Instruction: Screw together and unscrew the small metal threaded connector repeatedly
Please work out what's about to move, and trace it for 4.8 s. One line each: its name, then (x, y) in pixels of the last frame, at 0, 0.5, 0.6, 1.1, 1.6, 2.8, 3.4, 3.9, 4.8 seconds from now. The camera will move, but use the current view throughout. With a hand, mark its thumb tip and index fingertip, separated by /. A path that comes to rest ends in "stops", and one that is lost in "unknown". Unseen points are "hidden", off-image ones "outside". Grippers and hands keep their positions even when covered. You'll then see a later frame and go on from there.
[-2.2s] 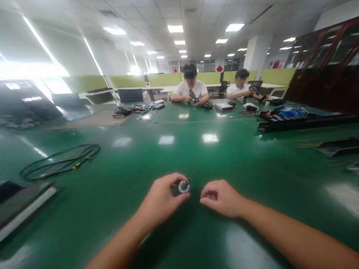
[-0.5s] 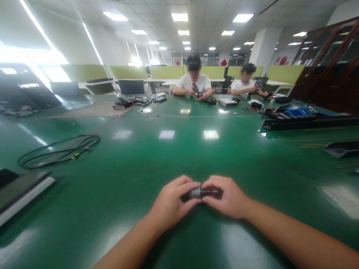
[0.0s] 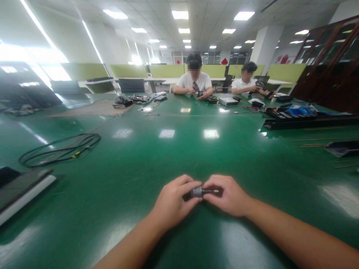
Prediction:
metal connector with threaded shaft: (200, 192) (200, 192) (199, 192) (200, 192) (200, 193) (197, 190) (196, 188) (194, 186) (188, 181)
left hand: (199, 198)/(203, 187) (199, 198)/(203, 187) (199, 198)/(203, 187) (198, 198)/(202, 187) (199, 197)/(203, 186) (197, 194)/(201, 184) (195, 193)/(200, 183) (193, 191)/(197, 180) (187, 185)/(190, 176)
right hand: (206, 197)/(204, 194) (206, 196)/(204, 194) (206, 196)/(204, 194) (207, 197)/(205, 194) (206, 197)/(206, 195) (207, 194)/(207, 192) (207, 192)/(208, 191) (208, 190)/(209, 189) (208, 188)/(210, 188)

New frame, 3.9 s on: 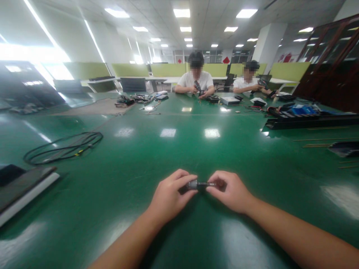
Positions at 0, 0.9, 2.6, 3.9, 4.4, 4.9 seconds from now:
metal connector with threaded shaft: (195, 185) (189, 180) hidden hidden hidden hidden
left hand: (194, 190)/(198, 179) (188, 183)/(191, 175) unknown
right hand: (209, 189)/(210, 188) (209, 187)/(211, 187) (205, 193)/(206, 192) (203, 199)/(206, 200) stops

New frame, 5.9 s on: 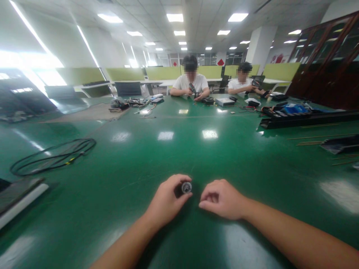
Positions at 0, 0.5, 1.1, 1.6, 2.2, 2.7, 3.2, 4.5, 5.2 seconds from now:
metal connector with threaded shaft: (186, 188) (185, 188) (186, 182) (185, 186) (192, 194) (195, 195) (197, 197) (195, 196) (192, 194)
left hand: (189, 193)/(191, 182) (191, 194)/(194, 182) (193, 189)/(191, 179) (190, 191)/(190, 182) (193, 199)/(197, 186) (195, 199)/(199, 190) (197, 202)/(201, 192) (195, 201)/(199, 192) (192, 198)/(196, 188)
right hand: (201, 207)/(203, 206) (200, 206)/(203, 206) (201, 207)/(204, 207) (201, 207)/(203, 206) (203, 203)/(199, 190) (203, 203)/(199, 195) (202, 200)/(201, 199) (203, 200)/(202, 198) (203, 197)/(202, 196)

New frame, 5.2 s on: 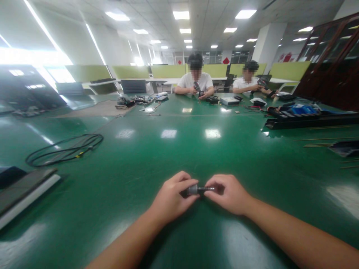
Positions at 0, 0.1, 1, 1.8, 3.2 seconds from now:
metal connector with threaded shaft: (196, 190) (195, 190) (192, 186) (190, 184) hidden
left hand: (196, 194)/(199, 185) (195, 194)/(199, 184) (192, 191)/(196, 181) (191, 189)/(195, 179) unknown
right hand: (206, 194)/(205, 192) (207, 193)/(206, 192) (208, 190)/(207, 190) (208, 189)/(208, 189) (209, 175)/(211, 183)

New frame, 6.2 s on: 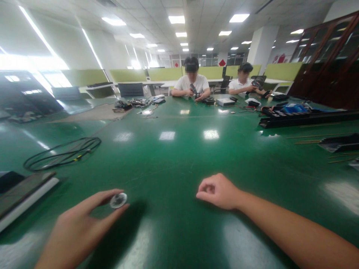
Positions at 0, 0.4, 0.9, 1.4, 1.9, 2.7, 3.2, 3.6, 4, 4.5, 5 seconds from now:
metal connector with threaded shaft: (118, 200) (188, 179) (186, 181) (187, 182) (191, 186) (194, 189) (194, 189) (194, 190) (192, 188) (191, 189) (189, 187)
left hand: (128, 203)/(122, 194) (189, 184)/(191, 178) (193, 189)/(191, 179) (192, 189)/(192, 178) (192, 191)/(196, 180) (195, 193)/(196, 186) (195, 194)/(195, 186) (195, 193)/(195, 188) (193, 192)/(193, 186) (191, 192)/(192, 186) (190, 191)/(190, 184)
right hand: (197, 196)/(201, 197) (199, 193)/(198, 185) (200, 196)/(200, 192) (200, 196)/(201, 193) (203, 194)/(199, 184) (202, 195)/(198, 191) (202, 194)/(199, 191) (201, 195)/(200, 191) (201, 192)/(200, 191) stops

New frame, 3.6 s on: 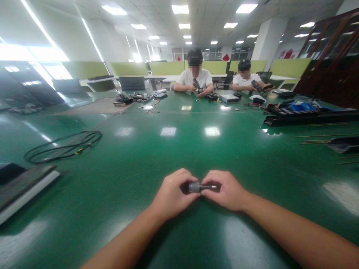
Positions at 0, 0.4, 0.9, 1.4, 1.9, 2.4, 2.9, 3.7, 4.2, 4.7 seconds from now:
metal connector with threaded shaft: (197, 188) (195, 186) (194, 186) (191, 184) (190, 183) (188, 182) (186, 179) (171, 162) (174, 165) (178, 166)
left hand: (197, 191)/(198, 185) (196, 190)/(196, 183) (194, 190)/(195, 183) (193, 189)/(193, 181) (191, 188)/(191, 180) (187, 186)/(189, 179) (186, 183)/(187, 178) (178, 165)/(171, 159) (184, 168)/(179, 165) (187, 171)/(183, 168)

